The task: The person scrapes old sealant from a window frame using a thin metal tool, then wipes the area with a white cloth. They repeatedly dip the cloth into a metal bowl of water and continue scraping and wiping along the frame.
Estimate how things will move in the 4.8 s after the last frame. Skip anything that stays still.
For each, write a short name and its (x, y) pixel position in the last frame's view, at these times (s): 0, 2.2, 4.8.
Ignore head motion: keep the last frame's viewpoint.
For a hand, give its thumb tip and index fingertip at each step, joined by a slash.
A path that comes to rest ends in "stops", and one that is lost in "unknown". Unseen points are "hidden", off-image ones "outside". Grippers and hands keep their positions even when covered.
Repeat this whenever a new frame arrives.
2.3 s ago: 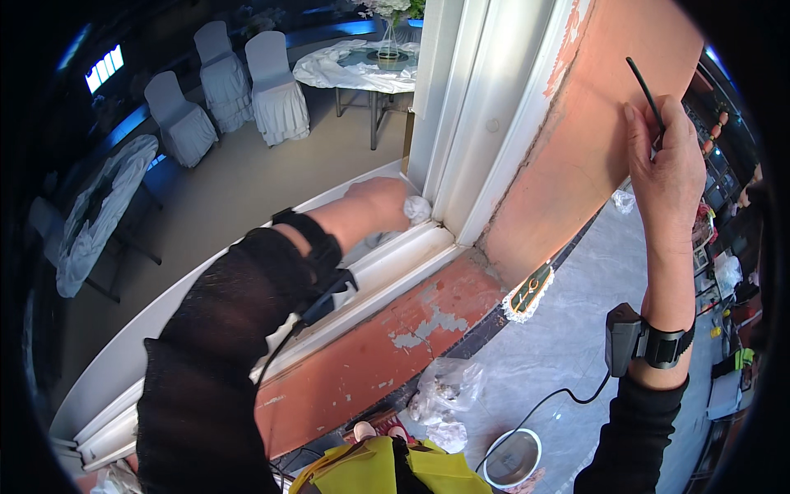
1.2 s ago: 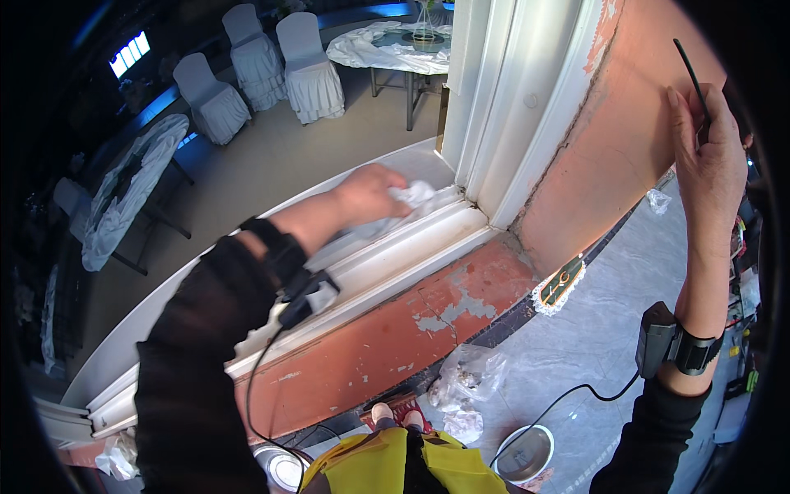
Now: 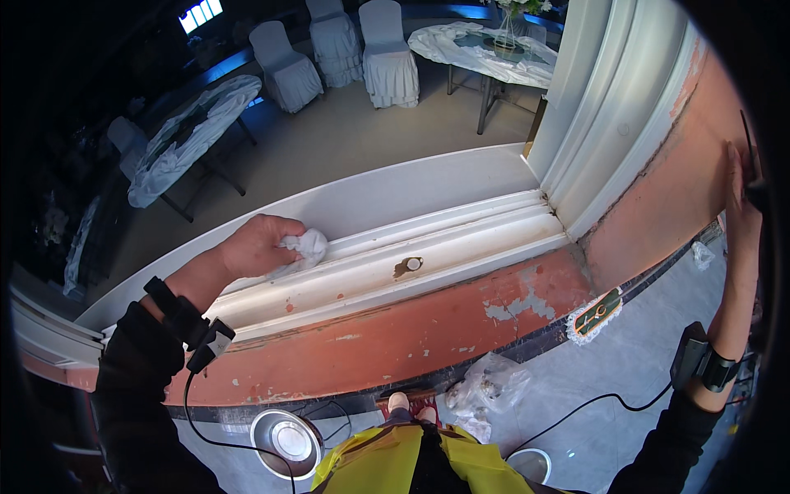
white cloth: (305, 248) (259, 359) (259, 359)
left hand: (302, 262)/(310, 249) (151, 382)/(148, 364) (194, 400)/(184, 368)

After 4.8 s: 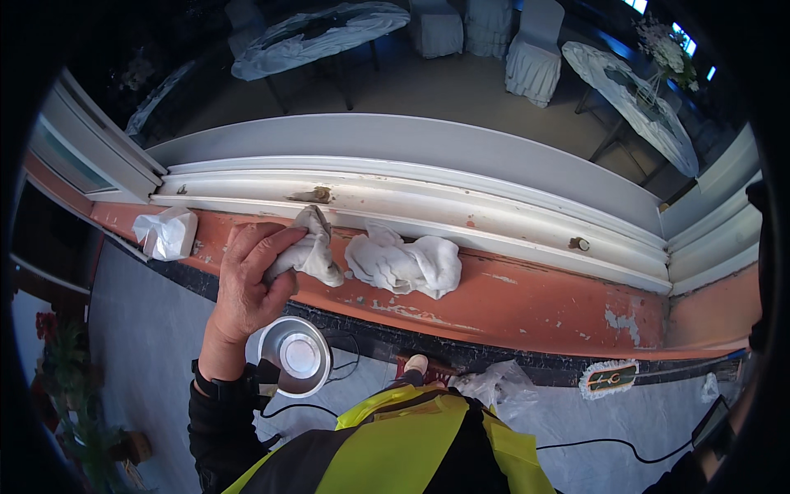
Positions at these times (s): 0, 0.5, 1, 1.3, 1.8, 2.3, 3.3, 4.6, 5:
thin black metal tool: hidden hidden (732, 309) (642, 297) (593, 308) (591, 320) (615, 302) (687, 410) (687, 455)
white cloth: (402, 262) (442, 262) (447, 265) (347, 245) (188, 249) (221, 232) (336, 355) (480, 276) (490, 275)
stained grey rag: (309, 249) (412, 270) (424, 260) (310, 252) (169, 263) (194, 235) (290, 338) (487, 312) (471, 312)
plastic pack of white tissues: (167, 233) (167, 233) (167, 233) (167, 233) (167, 233) (167, 233) (576, 268) (660, 407) (681, 436)
left hand: (287, 276)/(301, 234) (385, 287)/(410, 237) (401, 279)/(412, 232) (307, 272)/(291, 233) (180, 274)/(172, 258) (197, 242)/(184, 224) (281, 348)/(271, 309) (447, 327)/(452, 285) (449, 338)/(457, 281)

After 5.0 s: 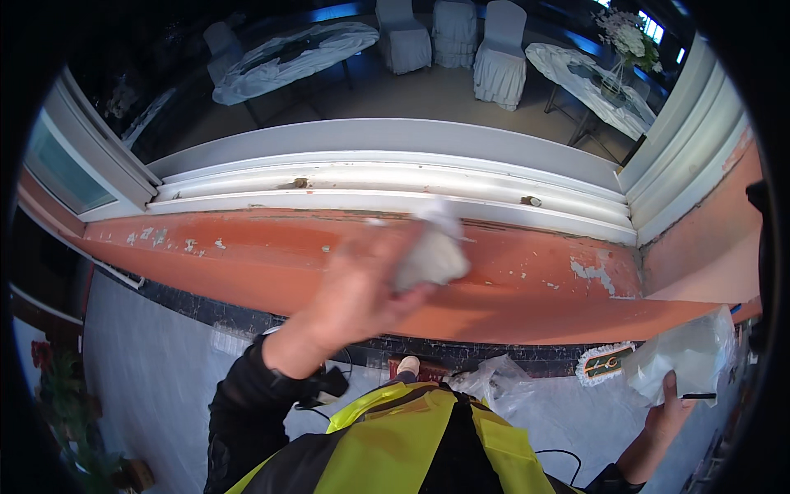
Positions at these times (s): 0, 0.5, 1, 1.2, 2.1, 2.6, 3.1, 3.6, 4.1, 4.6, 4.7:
thin black metal tool: (696, 396) (677, 411) (648, 458) (644, 467) (609, 487) (616, 470) (623, 453) (626, 444) (632, 431) (627, 420) (626, 414)
white cloth: (442, 222) (303, 214) (612, 288) (619, 300) (637, 264) (645, 254) (630, 349) (596, 241) (483, 225) (536, 231) (481, 221)
stained grey rag: (431, 258) (318, 238) (609, 320) (606, 334) (635, 292) (636, 275) (615, 373) (586, 261) (487, 257) (530, 252) (474, 243)
plastic pack of white tissues: (679, 358) (670, 373) (650, 425) (647, 435) (608, 460) (611, 442) (626, 423) (626, 414) (638, 397) (631, 386) (628, 379)
left hand: (416, 288)/(412, 229) (326, 258)/(306, 212) (587, 329)/(608, 298) (578, 344)/(612, 306) (619, 299)/(633, 280) (619, 288)/(642, 264) (596, 363)/(622, 358) (565, 256)/(586, 251) (462, 264)/(489, 239) (507, 250)/(531, 230) (459, 246)/(483, 222)
right hand: (666, 378)/(685, 359) (655, 394)/(673, 376) (636, 438)/(656, 424) (634, 444)/(653, 432) (609, 462)/(622, 459) (612, 447)/(622, 442) (618, 430)/(634, 423) (618, 420)/(637, 411) (626, 410)/(645, 399) (621, 399)/(637, 385) (619, 394)/(635, 379)

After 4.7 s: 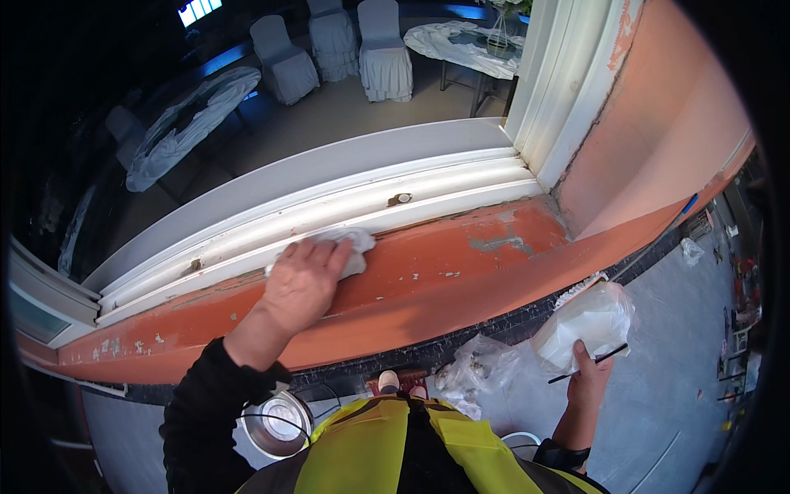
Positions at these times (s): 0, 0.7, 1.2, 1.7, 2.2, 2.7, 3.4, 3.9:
thin black metal tool: (594, 362) (600, 426) (603, 366) (601, 299) (586, 269) hidden hidden (547, 239)
white cloth: (351, 240) (501, 192) (333, 240) (287, 260) (120, 312) (148, 294) (110, 321) (182, 283)
stained grey rag: (351, 263) (337, 264) (327, 264) (280, 283) (131, 323) (168, 305) (126, 322) (207, 304)
plastic pack of white tissues: (584, 326) (604, 392) (598, 330) (574, 274) (550, 252) (527, 226) (547, 235) (509, 217)
left hand: (338, 271)/(352, 240) (535, 210)/(541, 198) (304, 281)/(316, 249) (256, 296)/(270, 274) (137, 329)/(127, 321) (158, 305)/(145, 303) (119, 324)/(114, 319) (206, 312)/(183, 288)
right hand: (576, 346)/(591, 323) (593, 404)/(610, 394) (593, 348)/(604, 330) (568, 293)/(578, 275) (543, 276)/(565, 249) (525, 254)/(544, 225) (544, 259)/(565, 236) (509, 244)/(535, 220)

